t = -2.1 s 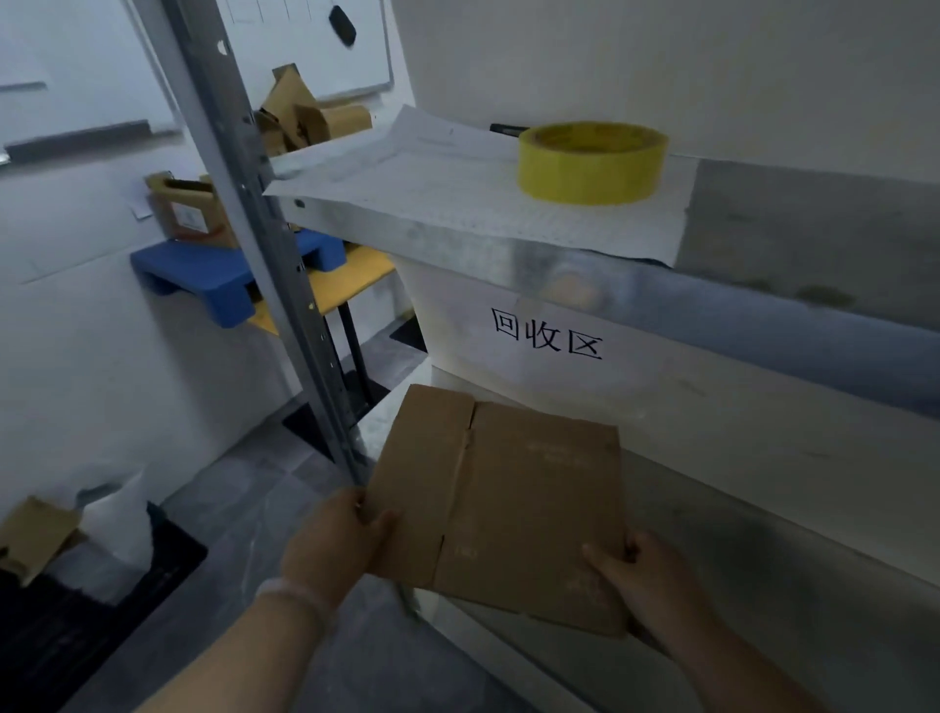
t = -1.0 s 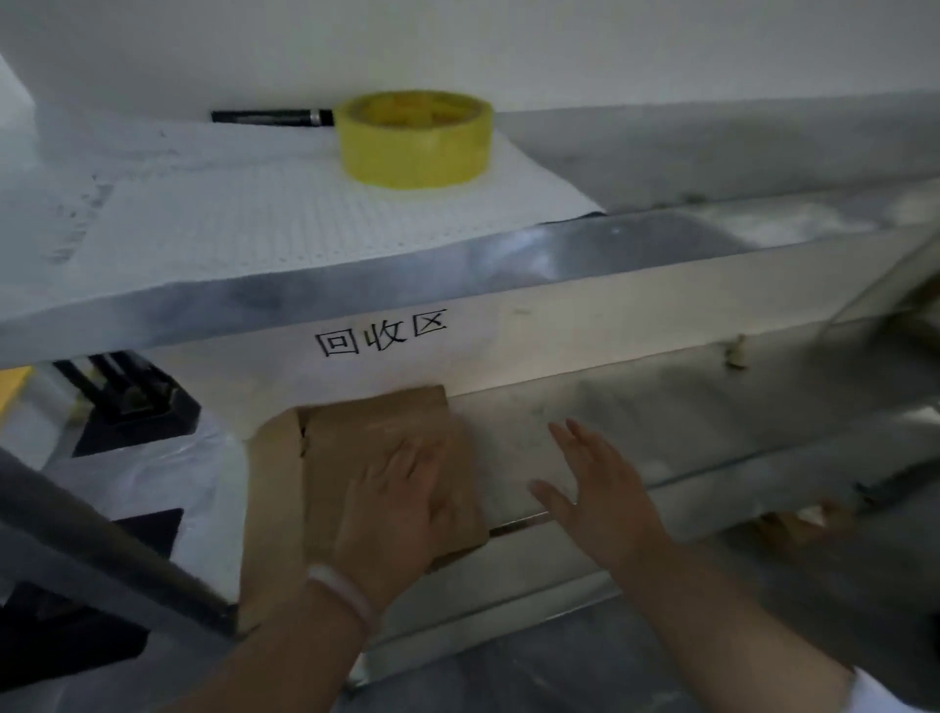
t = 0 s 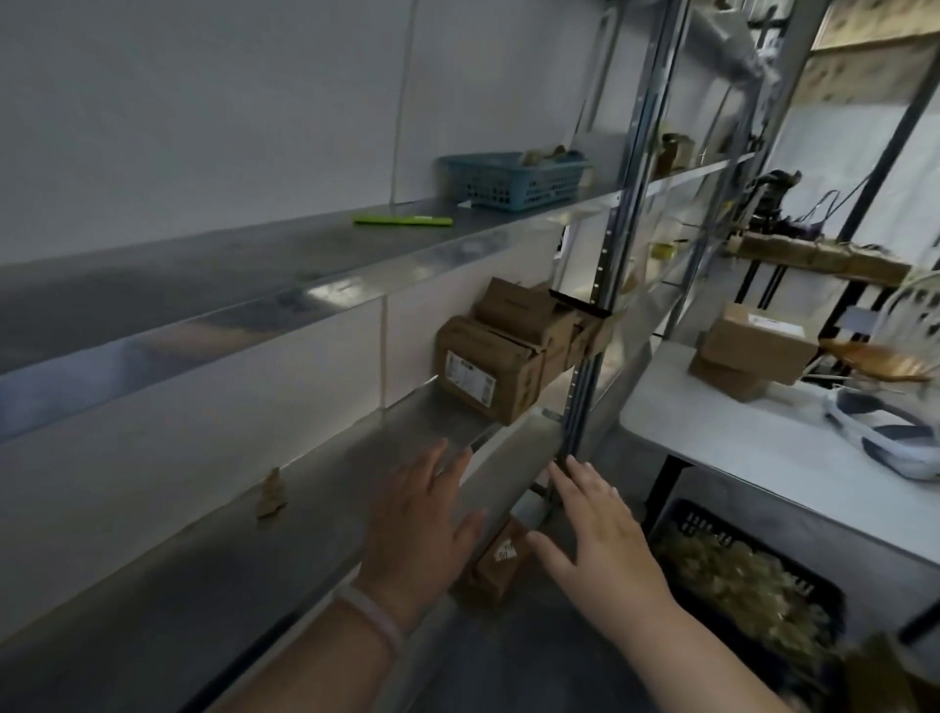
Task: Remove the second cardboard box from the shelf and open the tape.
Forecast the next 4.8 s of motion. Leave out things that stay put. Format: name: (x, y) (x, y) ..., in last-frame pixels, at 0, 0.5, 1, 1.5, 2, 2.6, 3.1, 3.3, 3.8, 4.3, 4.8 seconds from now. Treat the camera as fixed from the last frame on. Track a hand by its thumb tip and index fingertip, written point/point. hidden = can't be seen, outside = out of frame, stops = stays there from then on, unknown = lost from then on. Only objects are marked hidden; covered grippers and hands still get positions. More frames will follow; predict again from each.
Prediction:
small taped cardboard box with white label: (488, 368) (488, 368) (488, 355) (466, 375) (452, 408) (441, 405) stops
left hand: (484, 508)/(465, 450) (510, 385)/(494, 352) (517, 358)/(495, 343) (512, 360)/(461, 346) (427, 383)/(444, 386) (426, 394)/(421, 397) (420, 377)/(410, 403) (416, 407)/(420, 410) (417, 424)/(422, 416) stops
right hand: (528, 523)/(553, 450) (532, 387)/(549, 346) (533, 355)/(532, 337) (511, 364)/(498, 353) (506, 352)/(497, 342) (472, 357)/(477, 359) (463, 372)/(427, 371) (463, 372)/(423, 374) (462, 375)/(426, 377) stops

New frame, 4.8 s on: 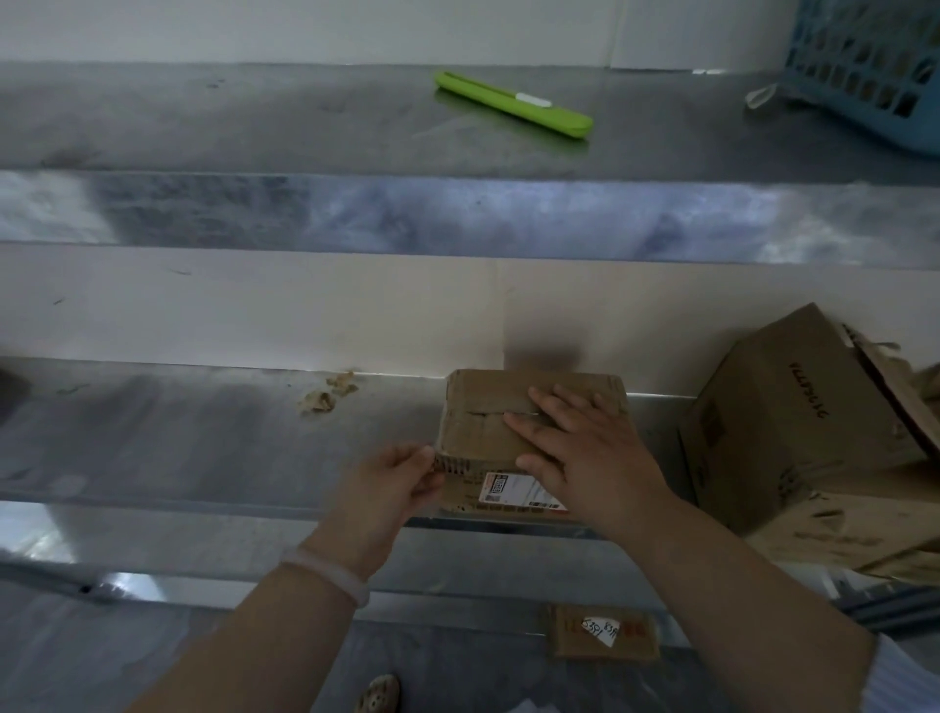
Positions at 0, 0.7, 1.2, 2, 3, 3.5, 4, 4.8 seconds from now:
small scrap of packing tape: hidden hidden hidden hidden (436, 399) (445, 387) (440, 402) (431, 373)
left hand: (429, 454)/(444, 458) (431, 443)/(442, 449) (438, 437)/(440, 459) (462, 464)/(460, 430) (427, 375)/(438, 371) (443, 381)/(447, 375) (450, 409)/(446, 391) (416, 365)/(426, 359)
right hand: (526, 454)/(503, 409) (522, 451)/(503, 406) (523, 450)/(506, 405) (520, 447)/(508, 412) (521, 448)/(513, 423) stops

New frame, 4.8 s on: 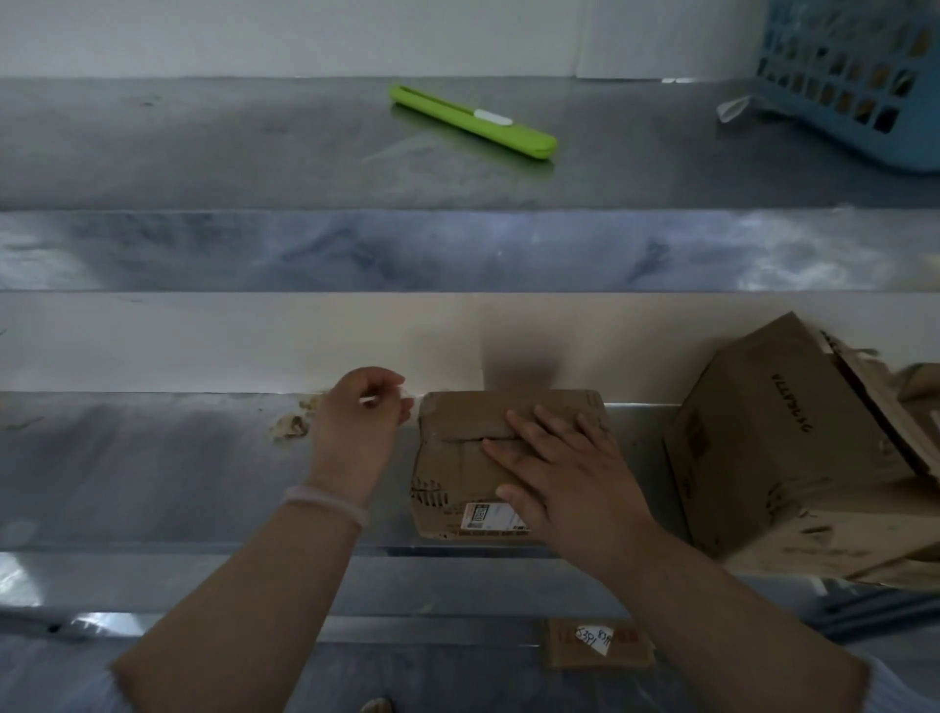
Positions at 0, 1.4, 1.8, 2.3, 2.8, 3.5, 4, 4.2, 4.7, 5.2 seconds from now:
small scrap of packing tape: (407, 397) (421, 403) (429, 408) (418, 395) (436, 404) (426, 398) (425, 395) (428, 394) (426, 397) (423, 405)
left hand: (391, 389)/(400, 384) (420, 397)/(426, 383) (433, 408)/(438, 394) (411, 384)/(415, 377) (437, 410)/(440, 387) (423, 386)/(421, 389) (422, 383)/(418, 381) (427, 384)/(421, 386) (420, 391)/(432, 383) (412, 404)/(428, 387)
right hand: (503, 480)/(492, 450) (494, 464)/(497, 434) (492, 464)/(497, 436) (492, 465)/(496, 432) stops

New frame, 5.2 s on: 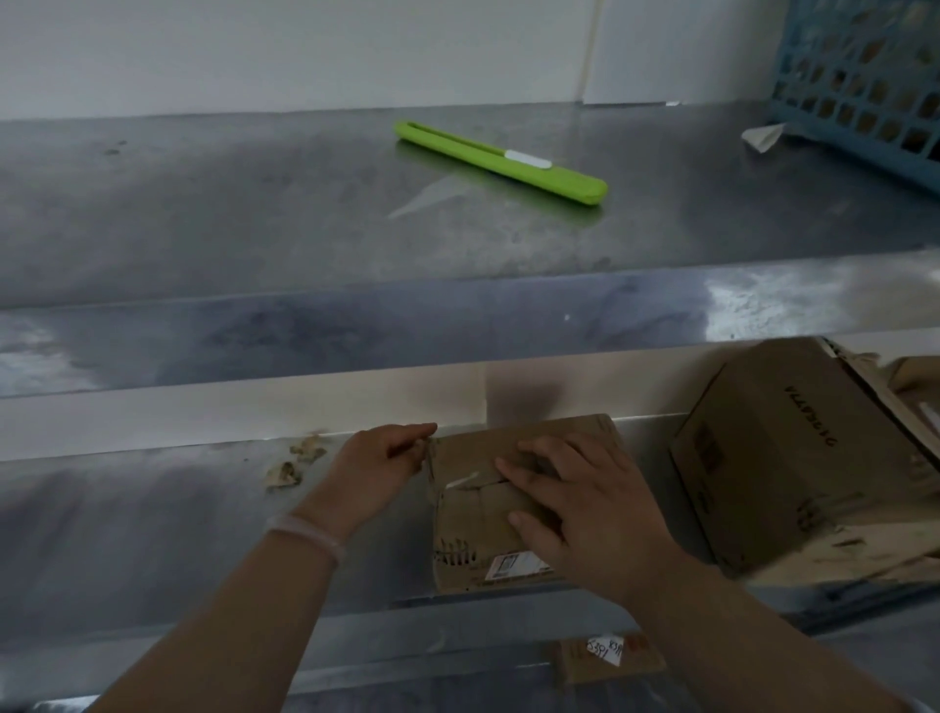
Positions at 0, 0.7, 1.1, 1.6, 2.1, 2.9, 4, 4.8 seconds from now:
small scrap of packing tape: (427, 442) (419, 460) (344, 460) (336, 461) (398, 505) stops
left hand: (417, 444)/(432, 423) (413, 469)/(417, 462) (338, 462)/(343, 465) (327, 455)/(333, 443) (595, 514)/(578, 444) (598, 520)/(581, 451) (593, 516)/(579, 447) (602, 524)/(580, 449)
right hand: (516, 511)/(508, 465) (514, 511)/(506, 469) (547, 508)/(518, 468) (637, 499)/(642, 452) (628, 525)/(621, 513) (644, 521)/(636, 540) (647, 521)/(635, 528) (643, 528)/(650, 548)

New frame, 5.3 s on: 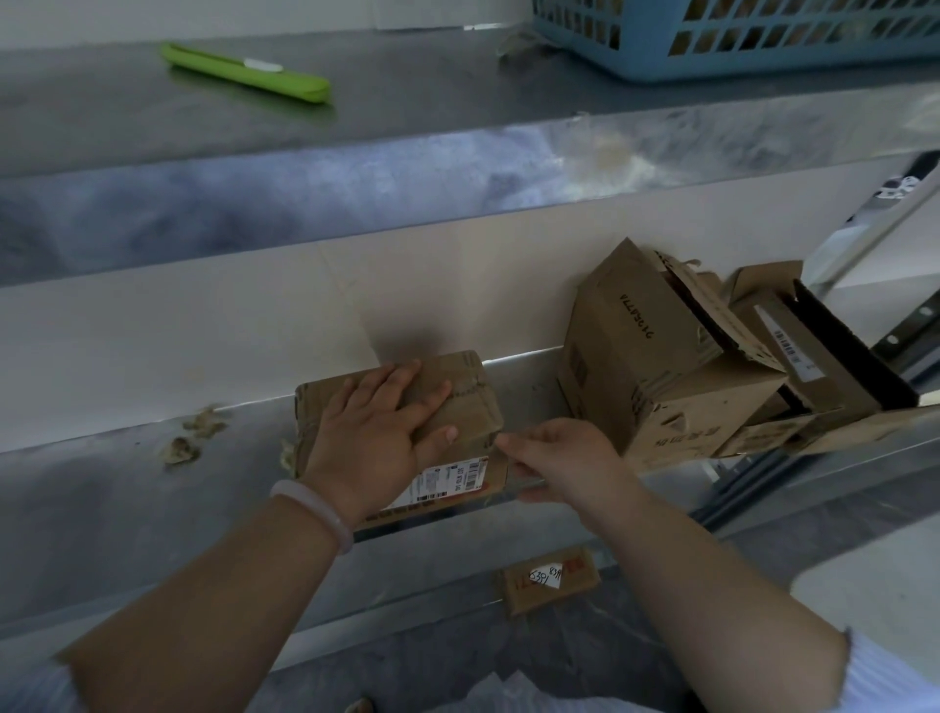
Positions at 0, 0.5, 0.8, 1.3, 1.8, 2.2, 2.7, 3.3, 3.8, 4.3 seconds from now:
small taped cardboard box with white label: (398, 438) (397, 432) (395, 427) (393, 425) (393, 429) (395, 429) (395, 427) (395, 424) stops
right hand: (496, 437)/(510, 452) (500, 426)/(511, 437) (498, 424)/(497, 437) (506, 423)/(504, 426) (498, 421)/(497, 425) (504, 412)/(505, 426) (503, 411)/(498, 412) (493, 422)/(499, 438) (504, 423)/(492, 438) (510, 411)/(507, 427)

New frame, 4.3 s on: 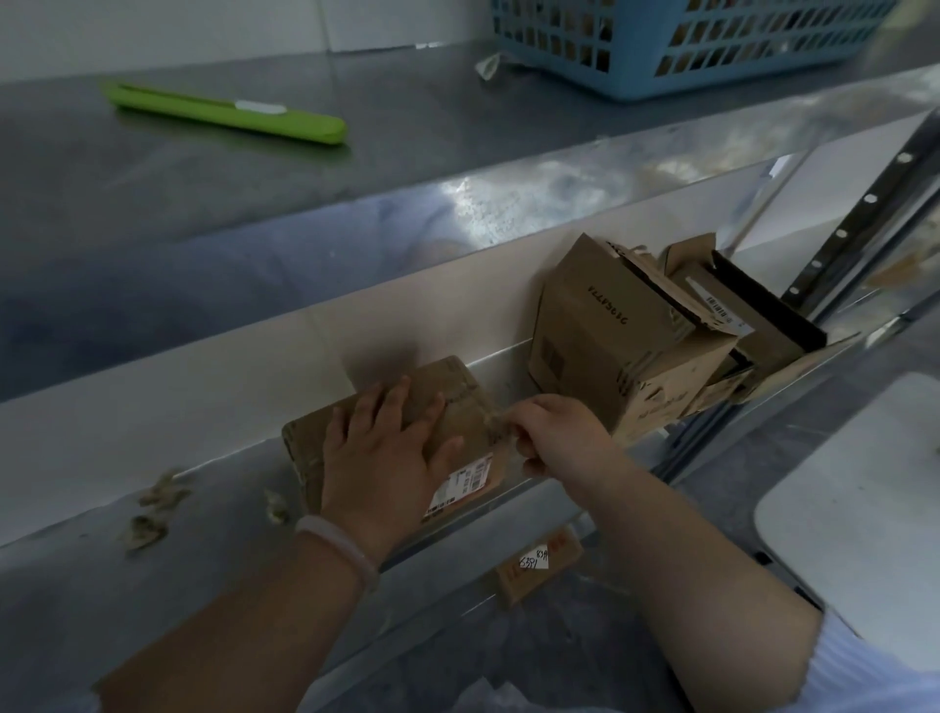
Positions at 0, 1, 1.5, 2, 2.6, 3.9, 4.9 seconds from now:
small taped cardboard box with white label: (397, 450) (413, 462) (418, 465) (419, 464) (419, 462) (415, 462) (427, 459)
strip of clear packing tape: (501, 423) (498, 401) (472, 378) (500, 385) (503, 401) (440, 361) (470, 366)
left hand: (458, 438)/(443, 389) (463, 459)/(455, 408) (468, 464)/(458, 405) (470, 463)/(446, 403) (468, 462)/(446, 406) (469, 463)/(440, 404) (471, 374)/(483, 360)
right hand: (511, 415)/(512, 431) (492, 404)/(496, 402) (467, 371)/(465, 359) (517, 428)/(491, 393) (504, 398)/(495, 397) (457, 346)/(452, 348) (478, 405)/(478, 372)

